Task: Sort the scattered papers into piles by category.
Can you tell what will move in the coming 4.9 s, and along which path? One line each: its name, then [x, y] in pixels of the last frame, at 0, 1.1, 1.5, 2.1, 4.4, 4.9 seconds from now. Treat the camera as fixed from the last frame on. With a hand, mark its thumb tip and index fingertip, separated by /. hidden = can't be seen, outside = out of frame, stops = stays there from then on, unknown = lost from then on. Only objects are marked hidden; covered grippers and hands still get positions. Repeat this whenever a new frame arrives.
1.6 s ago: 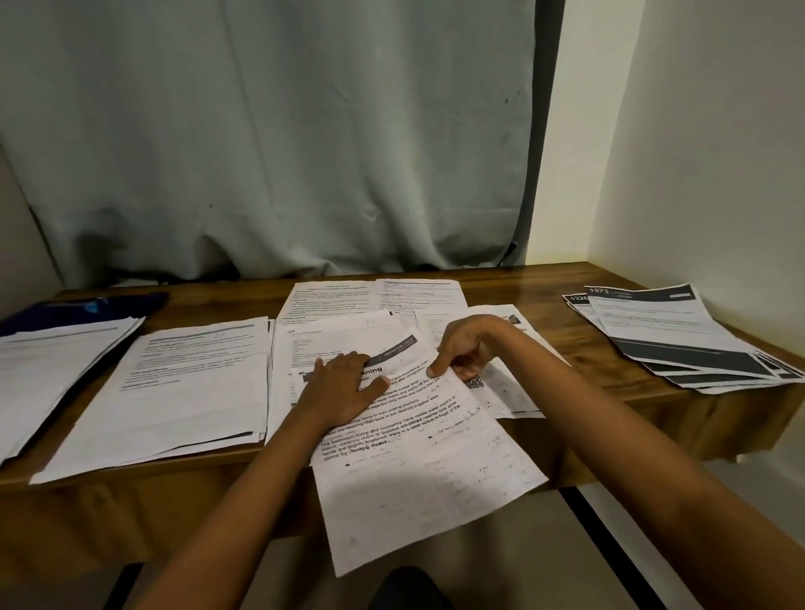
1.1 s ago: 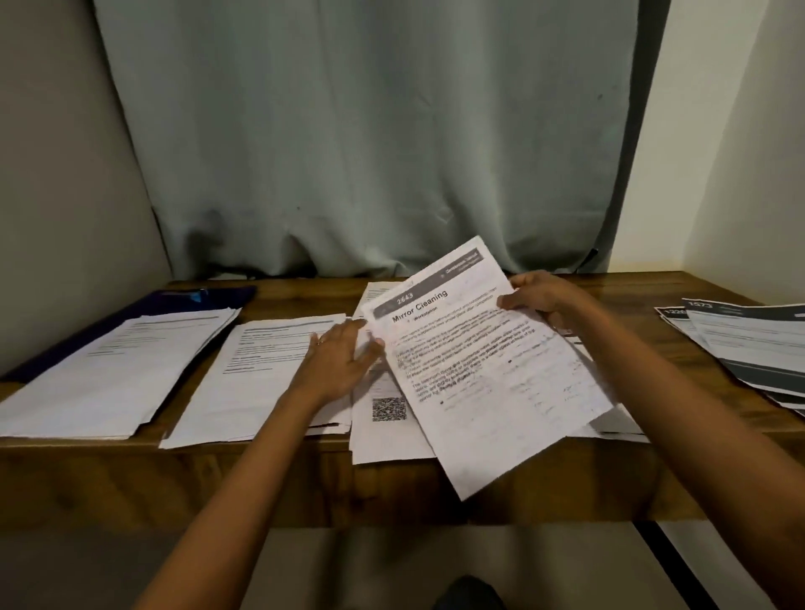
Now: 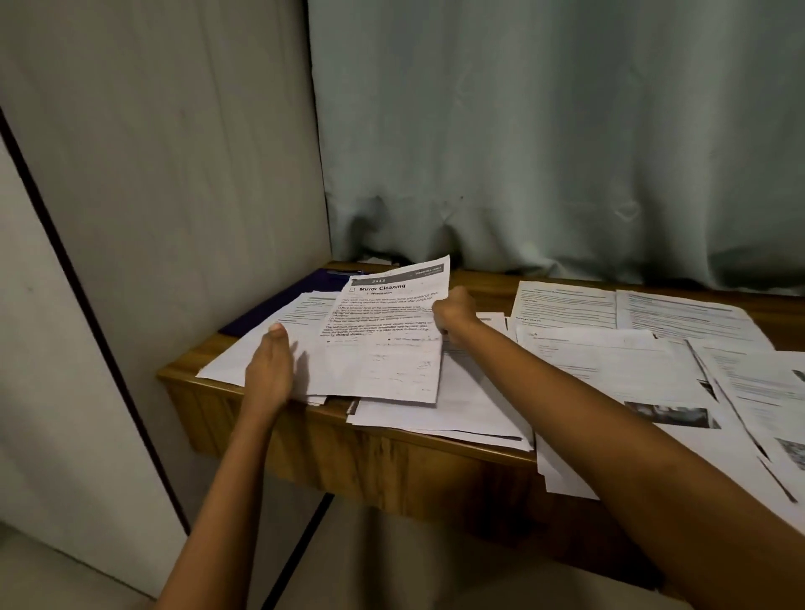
Mirror Cleaning sheet: [381, 333] [300, 340] [309, 339] stops
text sheet with handwritten marks: [689, 319] [689, 319] [689, 319] [687, 319] outside outside
left hand: [276, 325]/[282, 324] [332, 375]/[319, 351] [434, 347]/[416, 319] [624, 364]/[602, 336] [660, 378]/[633, 360] outside
right hand: [437, 307]/[433, 303] [348, 333]/[363, 310] [460, 301]/[467, 290] [694, 330]/[703, 319] outside outside

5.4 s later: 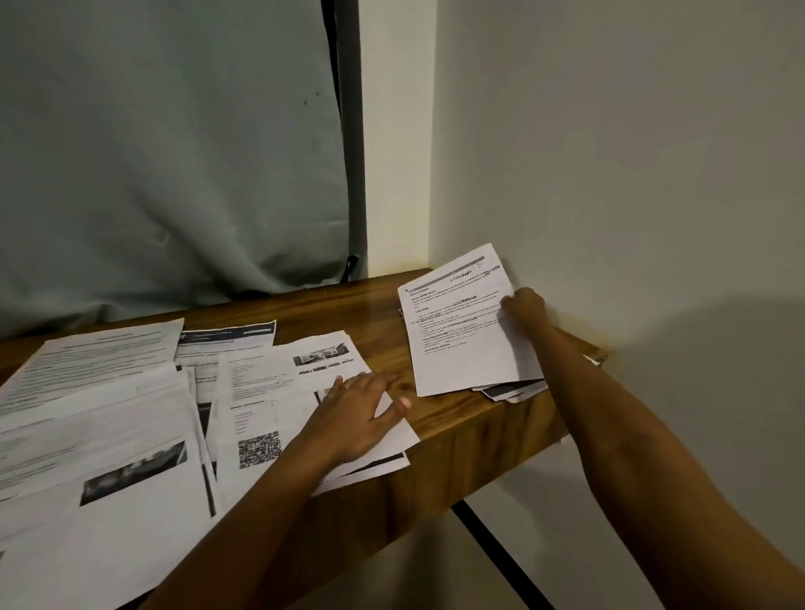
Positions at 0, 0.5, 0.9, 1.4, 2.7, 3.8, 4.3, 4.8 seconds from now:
text sheet with handwritten marks: [468, 323] [470, 340] [476, 338] [467, 338] [402, 345] stops
3638 sheet with dark bands: [224, 346] [224, 346] [224, 346] [224, 346] [224, 335] [244, 245] [163, 361] outside
left hand: [408, 397]/[397, 373] [430, 397]/[418, 373] [434, 403]/[422, 377] [385, 382]/[375, 357] [195, 412]/[189, 387] [168, 385]/[179, 384] outside/[41, 379] outside
right hand: [509, 299]/[513, 301] [459, 328]/[472, 306] [459, 354]/[460, 333] [424, 325]/[425, 303] [254, 339]/[269, 328] [308, 218]/[314, 218] [215, 296]/[212, 297] [30, 396]/[24, 393]

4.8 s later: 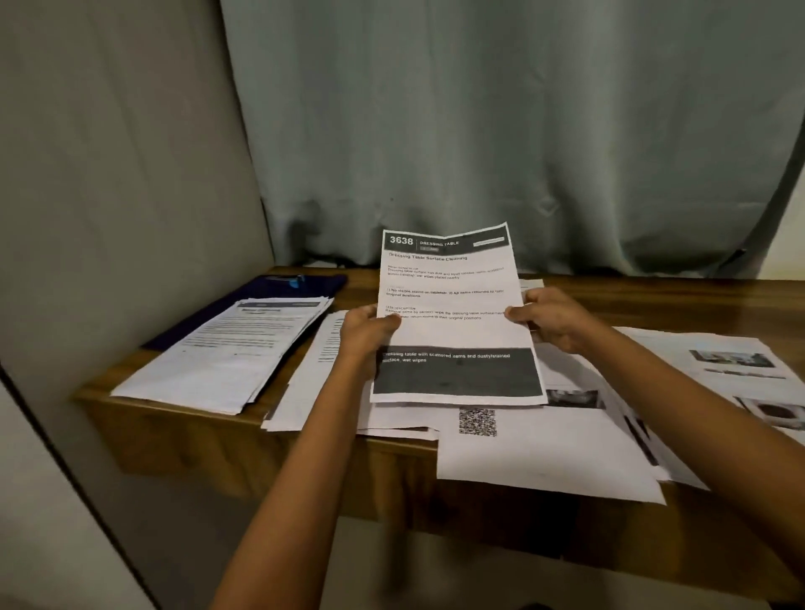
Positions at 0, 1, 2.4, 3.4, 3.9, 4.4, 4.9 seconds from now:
3638 sheet with dark bands: [453, 314] [222, 344] [212, 342] [294, 306] [383, 312] [489, 324] [702, 346]
left hand: [401, 323]/[404, 313] [228, 382]/[228, 347] [233, 390]/[225, 360] [259, 346]/[237, 314] [343, 326]/[318, 305] [437, 349]/[406, 312] [613, 420]/[578, 361]
right hand: [505, 314]/[502, 311] [277, 340]/[292, 333] [269, 343]/[285, 326] [367, 308]/[361, 303] [454, 313]/[446, 312] [556, 308]/[549, 310] [790, 358]/[783, 364]

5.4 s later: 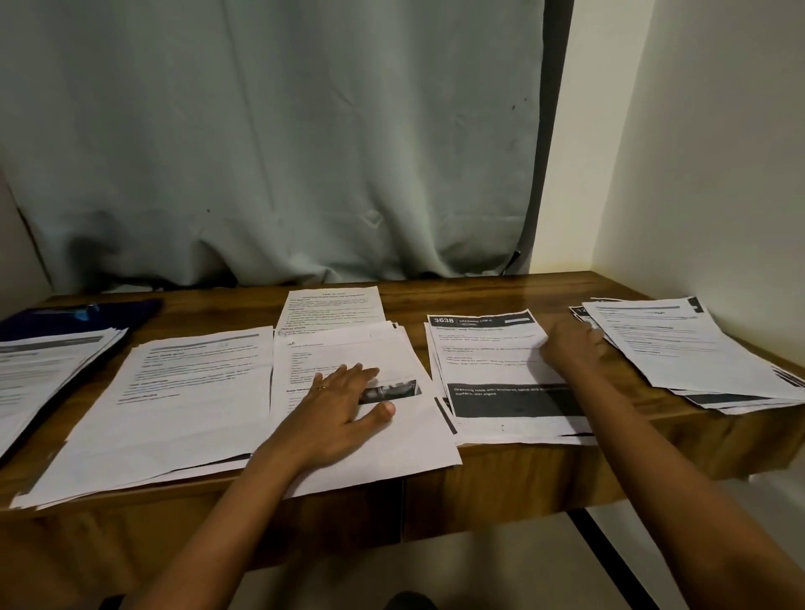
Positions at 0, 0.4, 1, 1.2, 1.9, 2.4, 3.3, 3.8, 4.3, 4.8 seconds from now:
plain Task ID text sheet: [331, 308] [331, 308] [324, 311] [324, 303] [327, 185] [326, 251] [271, 337] [294, 326] [349, 323] [412, 330]
left hand: [392, 405]/[382, 365] [322, 370]/[308, 342] [319, 383]/[313, 360] [319, 383]/[313, 360] [319, 381]/[307, 361] [197, 361]/[180, 340] [90, 404]/[63, 395] [198, 353]/[178, 332] [319, 364]/[305, 333] [380, 360]/[359, 332]
right hand: [544, 344]/[565, 330] [409, 309]/[411, 313] [361, 326]/[373, 320] [364, 323]/[374, 318] [370, 223]/[375, 217] [363, 273]/[365, 267] [310, 341]/[309, 334] [345, 333]/[340, 327] [406, 331]/[401, 322] [475, 339]/[470, 326]

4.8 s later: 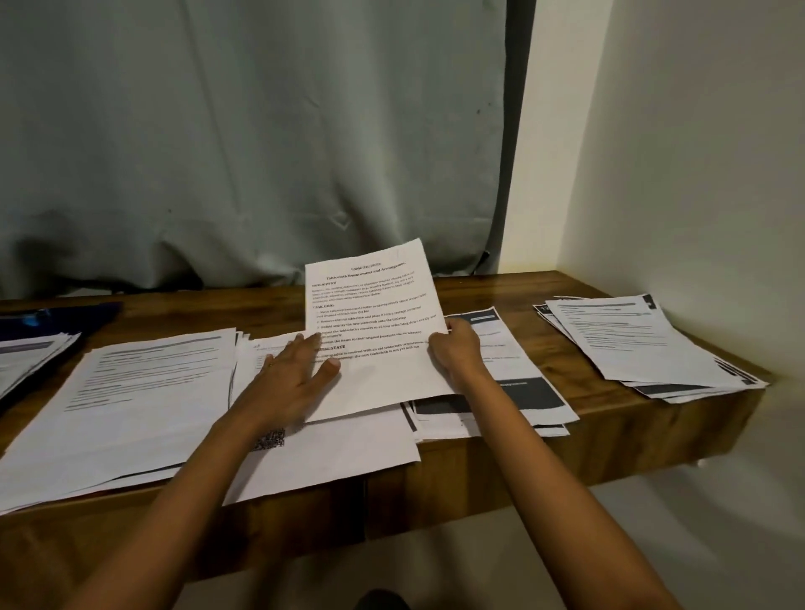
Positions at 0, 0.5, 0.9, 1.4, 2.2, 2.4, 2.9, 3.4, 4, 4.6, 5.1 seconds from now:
plain Task ID text sheet: [375, 330] [473, 361] [464, 368] [476, 361] [512, 352] stops
paper pile with QR code and two photos: [493, 387] [493, 387] [468, 380] [476, 372] [510, 358] stops
paper pile with QR code and one photo: [324, 421] [324, 421] [324, 421] [324, 421] [317, 393] [320, 389] [367, 364] [378, 367] stops
pile of plain text papers: [132, 409] [132, 409] [132, 409] [132, 409] [132, 409] [132, 409] [132, 409] [152, 402] [186, 379] [183, 345] [189, 326]
left hand: [339, 359]/[321, 332] [392, 389]/[378, 362] [386, 399]/[372, 371] [387, 398]/[372, 369] [332, 468]/[313, 389] [323, 462]/[311, 400] [259, 424]/[246, 374] [118, 396]/[52, 418] [154, 377]/[101, 376] [168, 391]/[144, 361] [173, 363]/[151, 342]
right hand: [436, 337]/[432, 325] [528, 355]/[533, 356] [492, 367]/[513, 347] [504, 368]/[521, 334] [375, 360]/[392, 365] [356, 369]/[373, 368] [396, 350]/[415, 344] [215, 376]/[221, 389] [231, 372]/[238, 361] [235, 342]/[243, 333] [200, 368]/[196, 342]

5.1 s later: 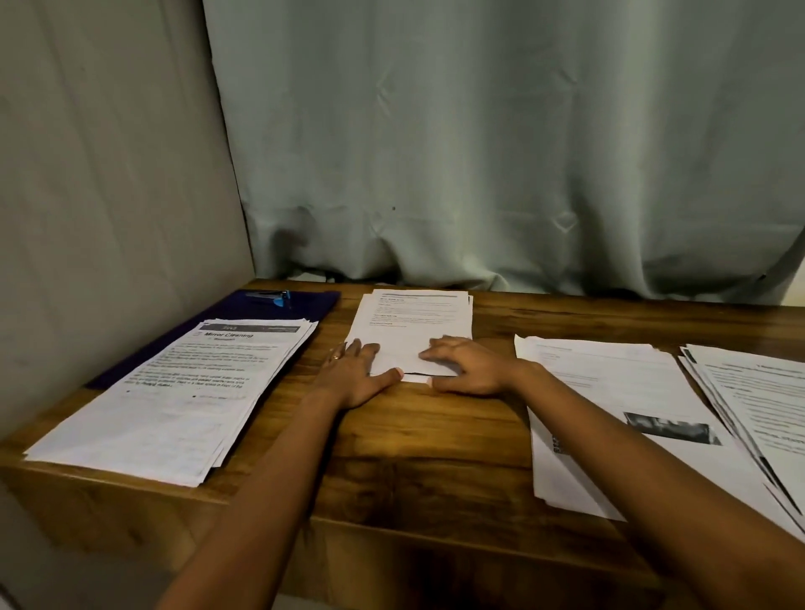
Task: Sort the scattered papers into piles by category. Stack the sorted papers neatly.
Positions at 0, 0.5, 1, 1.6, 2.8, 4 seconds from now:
Mirror Cleaning sheet: [186, 387] [186, 387] [199, 387] [299, 352] [366, 297] [374, 351]
thick pile of printed papers: [189, 392] [189, 392] [203, 391] [300, 364] [366, 296] [374, 350]
left hand: [399, 370]/[376, 341] [244, 326]/[214, 313] [176, 364]/[122, 367] [220, 322]/[216, 329] [293, 242]/[290, 235] [300, 311]/[305, 300]
right hand: [426, 382]/[418, 350] [338, 362]/[345, 368] [238, 396]/[254, 382] [367, 342]/[367, 312] [423, 286]/[431, 268] [434, 336]/[430, 317]

